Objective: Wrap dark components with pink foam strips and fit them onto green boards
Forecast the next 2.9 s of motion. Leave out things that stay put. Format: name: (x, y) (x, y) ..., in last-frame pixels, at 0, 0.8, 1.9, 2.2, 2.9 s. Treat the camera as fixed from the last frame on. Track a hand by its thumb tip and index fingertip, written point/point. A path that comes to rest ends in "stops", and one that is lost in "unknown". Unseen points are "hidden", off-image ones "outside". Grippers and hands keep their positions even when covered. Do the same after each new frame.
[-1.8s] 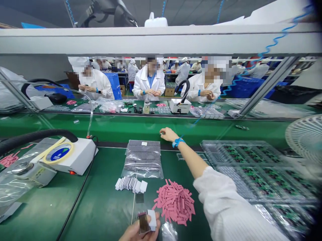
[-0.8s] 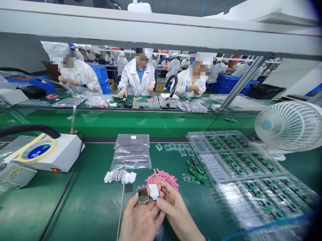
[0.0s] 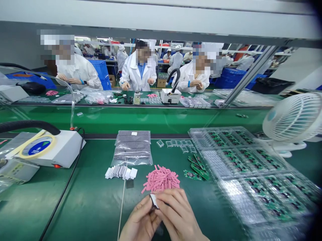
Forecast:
white rectangular backing plate: (154, 200) (157, 202) (153, 195) (153, 194) hidden
green circuit board: hidden hidden (179, 191) (161, 204) (161, 203)
left hand: (153, 200)/(154, 195) (156, 202)/(158, 198) (151, 194)/(152, 185) (151, 199)/(153, 185) (153, 204)/(152, 189)
right hand: (162, 209)/(156, 205) (163, 213)/(157, 211) (174, 194)/(172, 198) (161, 206)/(159, 217) (163, 204)/(162, 218)

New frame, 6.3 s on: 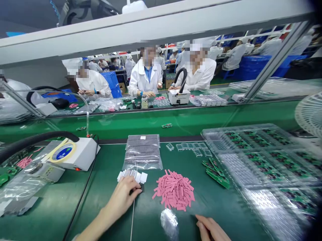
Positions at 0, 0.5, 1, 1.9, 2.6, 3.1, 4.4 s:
dark square film: (140, 189) (137, 192) (148, 202) (160, 212) (161, 211) (162, 212) (171, 233)
left hand: (141, 186)/(140, 189) (138, 194)/(141, 188) (147, 202)/(149, 204) (164, 217)/(163, 204) (162, 213)/(164, 203) (162, 216)/(164, 205) (170, 232)/(163, 217)

